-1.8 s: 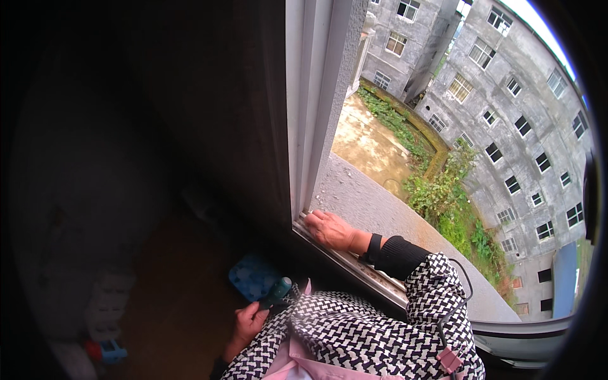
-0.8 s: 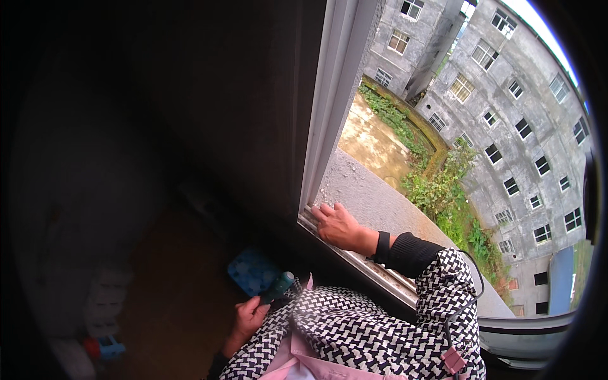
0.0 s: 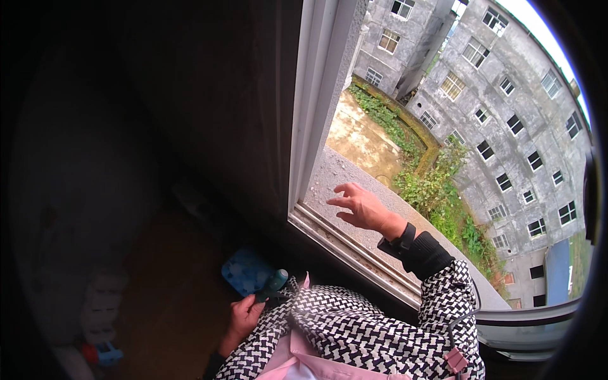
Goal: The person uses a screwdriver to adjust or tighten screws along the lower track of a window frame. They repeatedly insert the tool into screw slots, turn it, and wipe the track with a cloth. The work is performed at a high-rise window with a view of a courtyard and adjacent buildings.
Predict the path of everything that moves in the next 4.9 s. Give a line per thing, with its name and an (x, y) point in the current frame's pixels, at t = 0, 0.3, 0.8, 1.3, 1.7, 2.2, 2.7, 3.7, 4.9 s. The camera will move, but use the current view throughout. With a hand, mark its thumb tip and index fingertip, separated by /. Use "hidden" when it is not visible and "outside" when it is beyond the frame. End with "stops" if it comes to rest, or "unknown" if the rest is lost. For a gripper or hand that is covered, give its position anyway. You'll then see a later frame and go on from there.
right hand: (347, 211)/(335, 197) (323, 228)/(313, 223) (318, 229)/(303, 221) (316, 232)/(313, 228) (357, 189)/(348, 178) (317, 235)/(316, 230) (374, 176)/(372, 168) (310, 227)/(294, 218) (322, 237)/(318, 233)

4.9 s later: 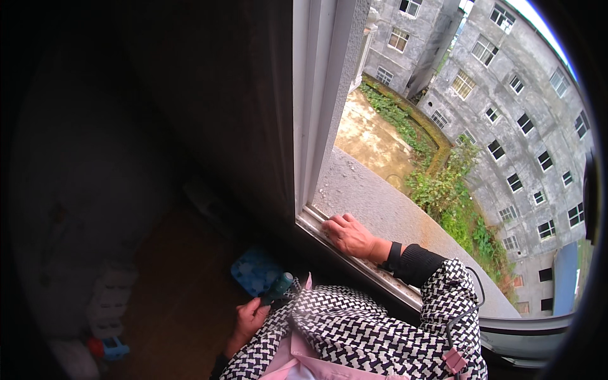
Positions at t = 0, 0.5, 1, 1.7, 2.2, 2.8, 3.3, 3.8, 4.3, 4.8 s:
right hand: (330, 237)/(326, 233) (343, 229)/(328, 219) (335, 244)/(330, 241) (339, 240)/(325, 232) (332, 237)/(327, 230) (335, 236)/(325, 230) (355, 212)/(355, 208) (335, 242)/(324, 236) (349, 219)/(346, 215) (337, 246)/(331, 240)

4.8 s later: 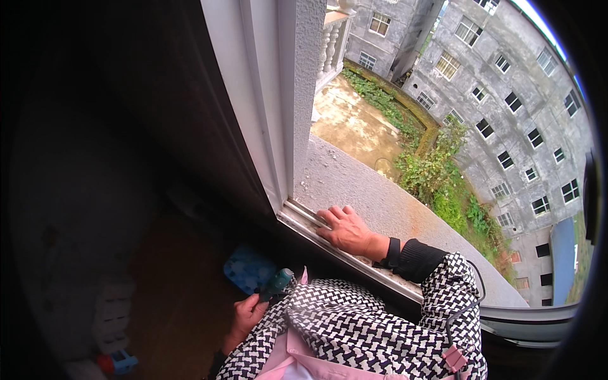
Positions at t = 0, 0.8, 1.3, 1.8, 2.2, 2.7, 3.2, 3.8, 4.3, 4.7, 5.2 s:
green-handled screwdriver: (275, 286) (273, 285) (274, 287) (273, 286) (274, 285) (275, 284) (273, 285) (274, 285) (281, 279) (323, 256) (327, 228)
left hand: (267, 301)/(267, 298) (267, 301)/(267, 296) (266, 301)/(265, 298) (265, 303)/(265, 298) (265, 300)/(265, 296) (267, 300)/(266, 295) (266, 300)/(266, 297) (265, 300)/(265, 296) (271, 292)/(271, 287) (307, 262)/(306, 255) (250, 289)/(254, 284)
right hand: (328, 238)/(321, 232) (327, 209)/(315, 204) (327, 232)/(318, 224) (332, 213)/(331, 210) (332, 231)/(317, 223) (323, 234)/(320, 232) (333, 225)/(317, 221) (343, 194)/(334, 187) (307, 263)/(285, 242) (315, 277)/(310, 264) (304, 238)/(312, 233)

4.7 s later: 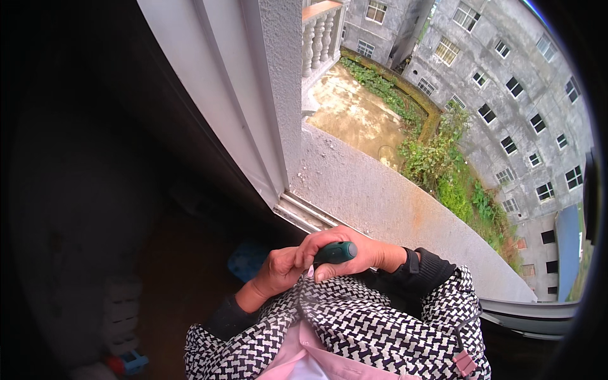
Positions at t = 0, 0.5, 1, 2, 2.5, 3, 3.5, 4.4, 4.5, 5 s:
green-handled screwdriver: (325, 255) (327, 226) (332, 228) (326, 241) (322, 241) (342, 232) (350, 236) (338, 213) (347, 221) (352, 232)
left hand: (308, 261)/(308, 253) (253, 288)/(257, 283) (257, 294)/(260, 288) (260, 292)/(264, 287) (262, 285)/(267, 280) (266, 281)/(270, 276) stops
right hand: (315, 278)/(310, 265) (304, 237)/(312, 232) (309, 239)/(316, 235) (302, 247)/(308, 243) (301, 248)/(306, 243) (322, 236)/(326, 236) (329, 238)/(332, 237) (318, 216)/(323, 216) (327, 223)/(330, 222) (328, 234)/(331, 229)

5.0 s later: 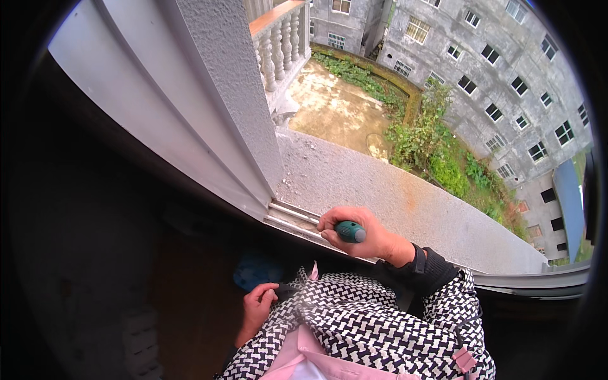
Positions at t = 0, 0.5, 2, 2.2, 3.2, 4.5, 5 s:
green-handled screwdriver: (343, 230) (329, 215) (336, 266) (315, 274) (275, 280) (279, 275) (346, 266)
left hand: (272, 290)/(276, 286) (273, 292)/(277, 287) (281, 273)/(279, 257) (292, 277)/(291, 271) (268, 300)/(270, 298) (272, 296)/(274, 290) (324, 267)/(334, 260)
right hand: (320, 236)/(321, 230) (308, 223)/(310, 218) (322, 280)/(323, 274) (313, 289)/(292, 265) (328, 240)/(327, 233) (314, 258)/(294, 243) (360, 278)/(347, 262)

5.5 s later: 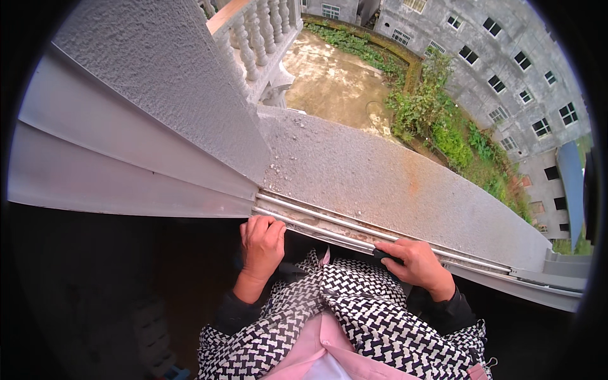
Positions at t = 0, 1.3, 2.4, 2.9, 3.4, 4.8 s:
green-handled screwdriver: (376, 252) (369, 229) (360, 241) (328, 236) (351, 246) (319, 232)
left hand: (283, 229)/(283, 225) (283, 204)/(283, 180) (272, 226)/(274, 211) (273, 229)/(278, 216) (256, 249)/(261, 234) (262, 282)/(269, 270)
right hand: (386, 264)/(379, 246) (373, 232)/(363, 226) (366, 244)/(354, 236) (333, 243)/(319, 233) (357, 249)/(342, 240) (325, 232)/(310, 227)

